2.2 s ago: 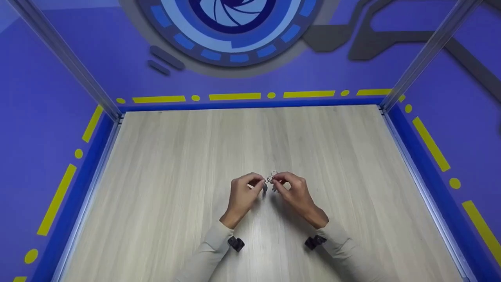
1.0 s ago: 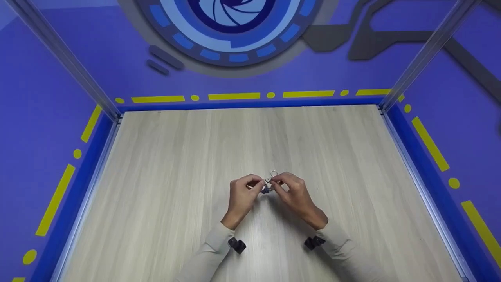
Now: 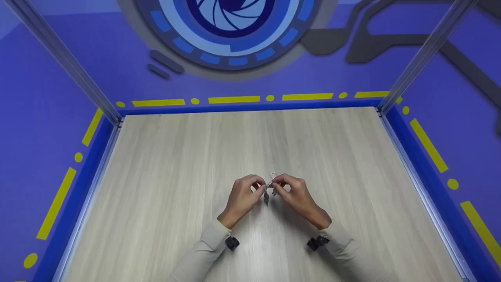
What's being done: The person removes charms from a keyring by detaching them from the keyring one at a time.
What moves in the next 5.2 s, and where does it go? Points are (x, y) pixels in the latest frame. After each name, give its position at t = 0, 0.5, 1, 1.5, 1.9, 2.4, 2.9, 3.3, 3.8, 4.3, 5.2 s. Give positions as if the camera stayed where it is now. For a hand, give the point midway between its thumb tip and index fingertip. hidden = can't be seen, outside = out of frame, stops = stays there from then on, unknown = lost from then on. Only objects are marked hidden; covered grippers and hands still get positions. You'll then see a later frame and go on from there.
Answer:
green and light blue charm: (274, 192) (272, 193) (272, 195) (270, 197) (269, 198) (267, 198) (267, 199) (268, 199) (269, 200) (268, 199) (272, 200)
right hand: (275, 186) (274, 188) (276, 189) (274, 193) (272, 195) (273, 196) (272, 196) (272, 196) (273, 197) stops

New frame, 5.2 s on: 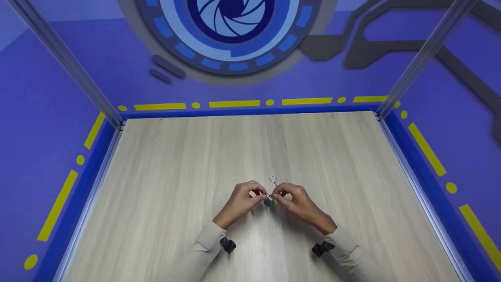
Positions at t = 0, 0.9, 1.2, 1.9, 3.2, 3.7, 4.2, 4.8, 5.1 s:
green and light blue charm: (272, 203) (273, 203) (273, 203) (272, 202) (269, 203) (270, 203) (270, 206) (271, 209) (278, 211)

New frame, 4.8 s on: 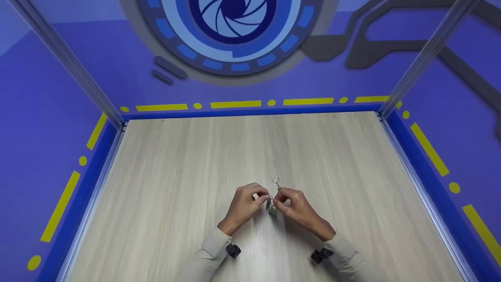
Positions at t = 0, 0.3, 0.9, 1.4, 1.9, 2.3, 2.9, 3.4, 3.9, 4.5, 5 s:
green and light blue charm: (273, 209) (281, 211) (286, 207) (285, 199) (284, 193) (285, 194) hidden hidden hidden hidden hidden
right hand: (278, 205) (284, 207) (294, 196) (291, 187) (290, 181) (290, 182) (282, 192) (273, 199) (268, 200) (270, 202) (275, 197)

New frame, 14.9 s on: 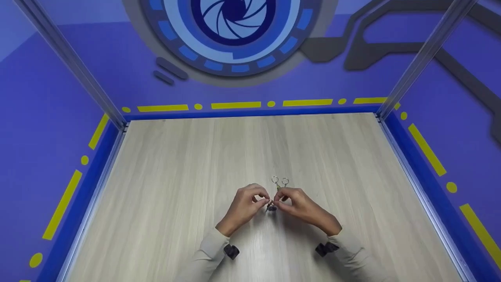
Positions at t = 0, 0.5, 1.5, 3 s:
metal keyring with key: (270, 203) (269, 204) (266, 199) (255, 200)
dark blue charm: (272, 208) (272, 208) (277, 206) (299, 201)
left hand: (272, 203) (271, 204) (268, 199) (257, 194)
right hand: (278, 206) (279, 205) (281, 204) (298, 190)

